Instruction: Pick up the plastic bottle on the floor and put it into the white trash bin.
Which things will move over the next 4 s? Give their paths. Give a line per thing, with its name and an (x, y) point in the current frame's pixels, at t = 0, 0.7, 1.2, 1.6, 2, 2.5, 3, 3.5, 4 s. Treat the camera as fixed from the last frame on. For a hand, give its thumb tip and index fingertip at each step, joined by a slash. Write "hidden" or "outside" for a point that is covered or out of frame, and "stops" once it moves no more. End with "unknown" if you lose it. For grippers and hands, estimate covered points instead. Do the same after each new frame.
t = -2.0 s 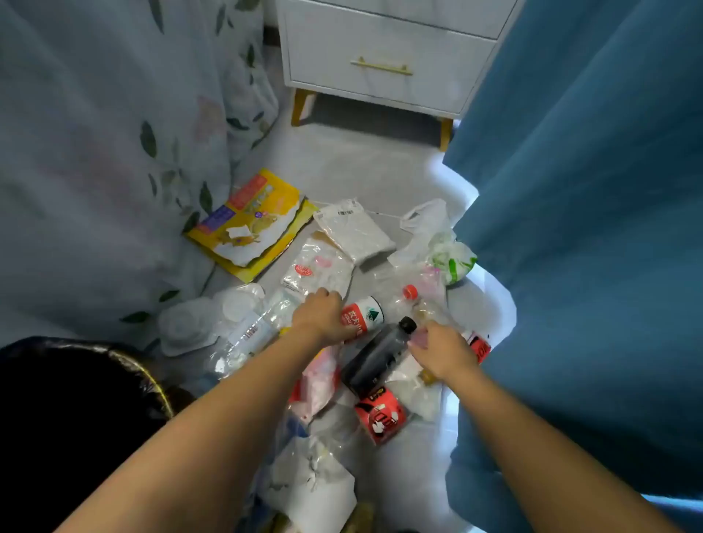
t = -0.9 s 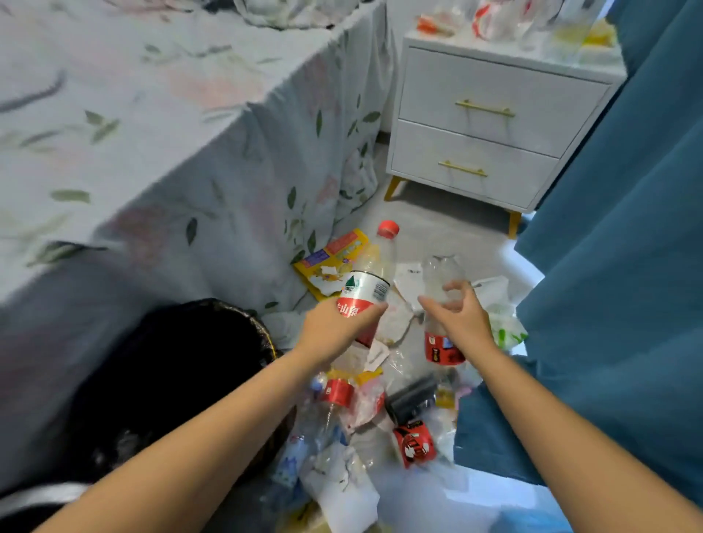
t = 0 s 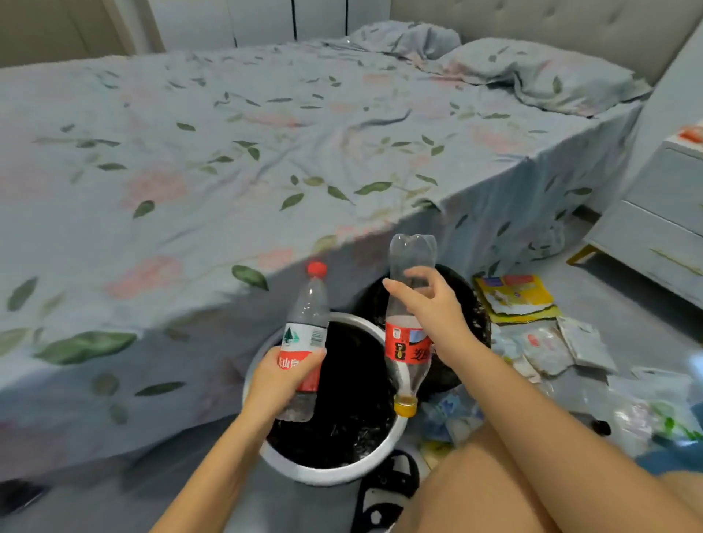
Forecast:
red-capped water bottle with red and white label: (303, 346) (324, 390) (323, 408) (325, 430) stops
small yellow-capped cola bottle: (409, 326) (403, 346) (394, 348) (383, 344) (341, 368) (313, 380) (337, 382) (355, 384) (355, 384)
left hand: (322, 352)/(312, 349) (349, 403)/(326, 403) (350, 392)/(337, 401) (401, 335)/(381, 316) (369, 369)/(342, 356) (332, 399)/(329, 371) (349, 398)/(360, 373) (505, 340)/(496, 330) (507, 406)/(491, 390)
right hand: (387, 279)/(400, 275) (385, 299)/(395, 293) (374, 299)/(387, 307) (369, 293)/(379, 303) (401, 298)/(399, 329) (400, 344)/(407, 351) (398, 353)/(405, 359) (562, 369)/(559, 369) (571, 367)/(568, 372)

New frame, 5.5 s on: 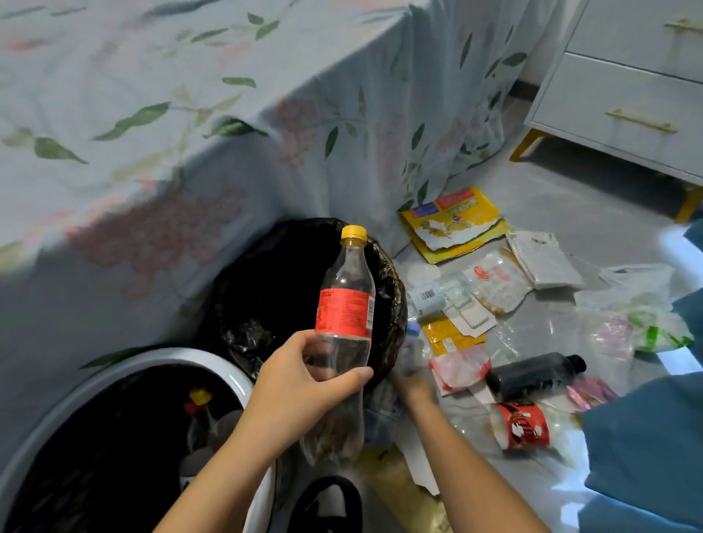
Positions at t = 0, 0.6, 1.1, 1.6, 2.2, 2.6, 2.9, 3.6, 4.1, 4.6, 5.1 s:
small yellow-capped bottle with red label: (342, 346) (222, 374) (124, 461) (187, 448) (190, 453) stops
blue-capped water bottle: (398, 379) (423, 259) (208, 291) (244, 392) (167, 407) (126, 489) (127, 495) (118, 502) stops
large yellow-capped cola bottle: (507, 425) (507, 425) (507, 425) (507, 425) (507, 425) (507, 425) (507, 425) (507, 425) (507, 425) (503, 432) (495, 412)
left hand: (372, 375)/(340, 340) (261, 421)/(239, 372) (144, 500)/(119, 458) (208, 490)/(163, 449) (105, 492)/(109, 459) outside outside outside (359, 421)/(352, 405) (464, 376)/(460, 362) (505, 393)/(481, 348)
right hand: (391, 364)/(398, 372) (369, 249)/(399, 233) outside/(29, 269) (44, 453)/(151, 370) (3, 456)/(102, 366) outside/(95, 455) outside/(116, 463) (91, 497)/(128, 440) (514, 342)/(506, 326) (506, 452)/(489, 402) (482, 437)/(476, 385)

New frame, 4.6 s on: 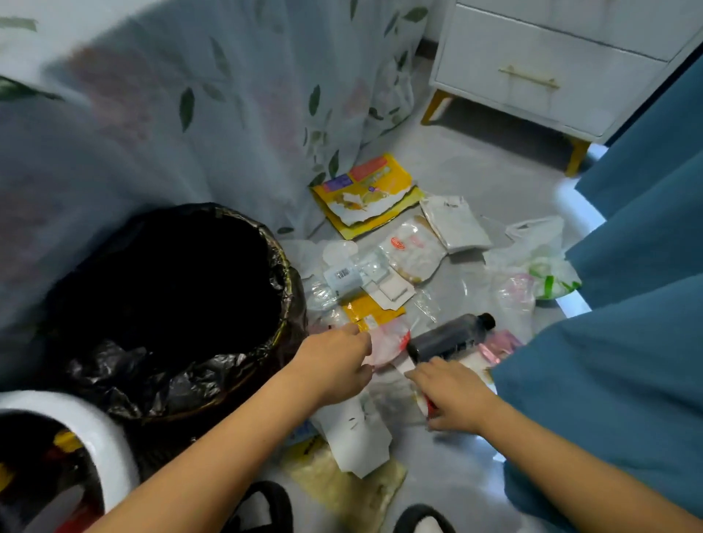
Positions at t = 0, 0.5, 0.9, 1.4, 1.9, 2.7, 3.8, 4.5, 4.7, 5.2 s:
large yellow-capped cola bottle: (423, 401) (410, 385) (394, 355) (368, 321) (366, 320) outside (47, 511) (85, 496) (75, 498) (75, 498)
dark bottle with black cap: (448, 339) (448, 339) (449, 341) (450, 344) (448, 323) (222, 218) outside outside outside outside
left hand: (372, 359)/(370, 343) (410, 370)/(389, 325) (411, 373)/(368, 370) (392, 350)/(377, 354) (393, 352)/(367, 345) outside outside/(54, 532) outside outside outside
right hand: (425, 421)/(409, 374) (397, 415)/(391, 361) (402, 401)/(384, 323) (438, 318)/(477, 350) (431, 312)/(462, 320) (171, 228)/(248, 147) outside outside outside outside

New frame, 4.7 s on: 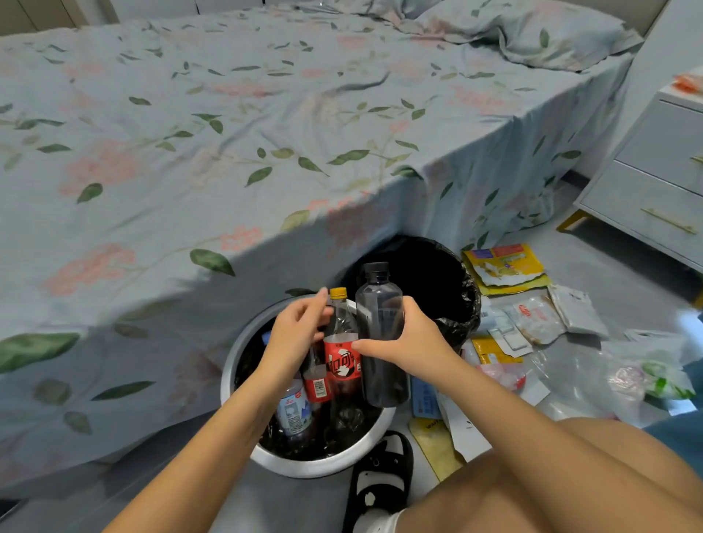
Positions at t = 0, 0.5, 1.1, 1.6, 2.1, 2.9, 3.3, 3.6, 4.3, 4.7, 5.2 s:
dark bottle with black cap: (382, 337) (343, 364) (300, 385) (309, 383) hidden hidden hidden hidden hidden hidden hidden
clear bottle with pale blue label: (487, 317) (487, 317) (487, 317) (487, 317) (487, 317) (488, 321) (501, 325) (538, 297) (458, 269) (370, 302) (294, 371)
left hand: (331, 295)/(335, 305) (364, 336)/(348, 313) (324, 389)/(301, 361) (333, 387)/(297, 371) (455, 301)/(446, 291) (484, 329)/(473, 311) (508, 334)/(491, 317) (561, 310)/(537, 302) (441, 269)/(373, 220) (385, 336)/(363, 288) (317, 373)/(289, 365)
right hand: (350, 341)/(378, 302) (328, 391)/(346, 350) (375, 360)/(381, 364) (373, 382)/(374, 386) (519, 315)/(505, 300) (558, 379)/(544, 369) (547, 372)/(534, 363) (546, 344)/(557, 332) (500, 288)/(504, 260) (376, 285)/(387, 256) (380, 366)/(368, 347)

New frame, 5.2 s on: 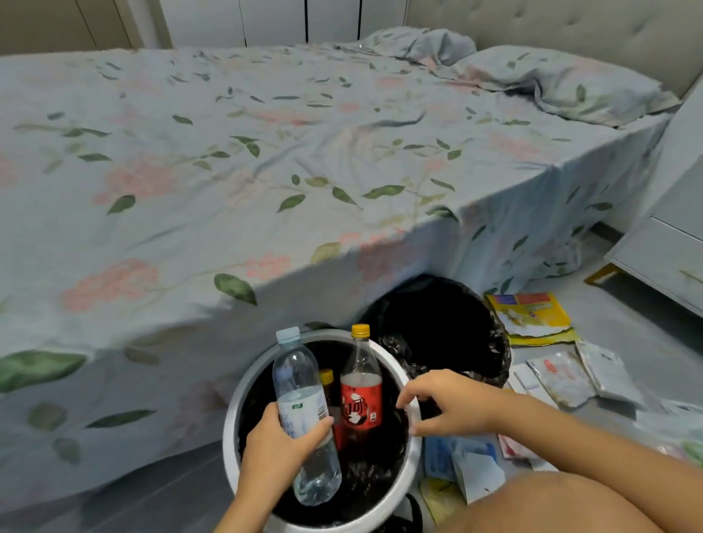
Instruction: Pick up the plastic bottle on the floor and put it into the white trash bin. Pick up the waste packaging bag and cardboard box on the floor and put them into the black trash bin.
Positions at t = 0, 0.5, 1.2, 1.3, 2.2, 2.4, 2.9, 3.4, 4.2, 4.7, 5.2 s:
clear bottle with pale blue label: (304, 415) (285, 434) (283, 426) stops
pink and white wrapper: (516, 448) (516, 448) (516, 448) (516, 448) (539, 440) (534, 428) (538, 420) (562, 390) (472, 299) (488, 317) (506, 338)
flat white rectangular carton: (556, 464) (556, 464) (556, 464) (556, 464) (556, 464) (556, 464) (558, 464) (578, 409) (467, 319) (462, 348) (457, 374)
left hand: (331, 422)/(300, 408) (321, 444)/(250, 420) (546, 369)/(532, 346) (566, 386)/(554, 371) (538, 445)/(526, 440) (533, 434)/(529, 432) (533, 424)/(528, 427) (570, 414)/(557, 411) (477, 367)/(477, 368) (456, 364)/(447, 353) (472, 398)/(461, 378)
right hand: (403, 423)/(389, 397) (473, 419)/(459, 405) (583, 392)/(570, 382) (601, 389)/(589, 379) (578, 444)/(568, 434) (561, 457)/(561, 423) (566, 457)/(569, 455) (571, 411)/(564, 407) (470, 314)/(453, 301) (436, 349)/(426, 344) (530, 337)/(529, 334)

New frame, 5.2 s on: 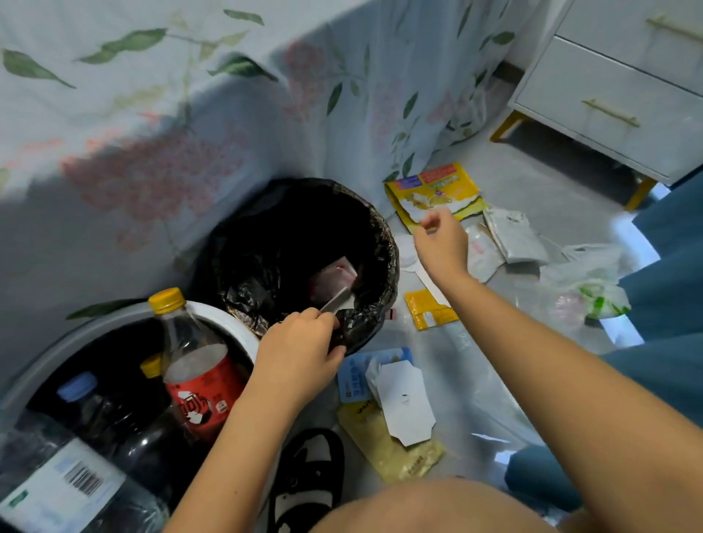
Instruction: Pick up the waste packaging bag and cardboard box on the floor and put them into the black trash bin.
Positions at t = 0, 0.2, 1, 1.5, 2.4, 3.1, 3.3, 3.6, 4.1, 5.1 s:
white cardboard piece with a hole: (405, 401) (405, 401) (401, 398) (469, 220) (329, 295) stops
crumpled white tissue: (373, 376) (373, 376) (373, 376) (373, 376) (373, 376) (373, 376) (377, 374) (386, 380) (395, 388) (300, 263)
left hand: (348, 335)/(338, 311) (340, 337)/(336, 323) (320, 349)/(335, 311) (318, 343)/(334, 310) (331, 395)/(338, 358) (325, 350)/(333, 323) (321, 368)/(328, 338) (321, 374)/(329, 343) (322, 333)/(334, 313) (323, 347)/(332, 312)
right hand: (421, 230)/(419, 226) (426, 364)/(426, 347) (407, 387)/(411, 374) (470, 192)/(477, 179) (325, 282)/(331, 262) (419, 328)/(423, 307) (368, 395)/(371, 358) (387, 394)/(387, 377) (396, 386)/(396, 386) (319, 271)/(317, 258)

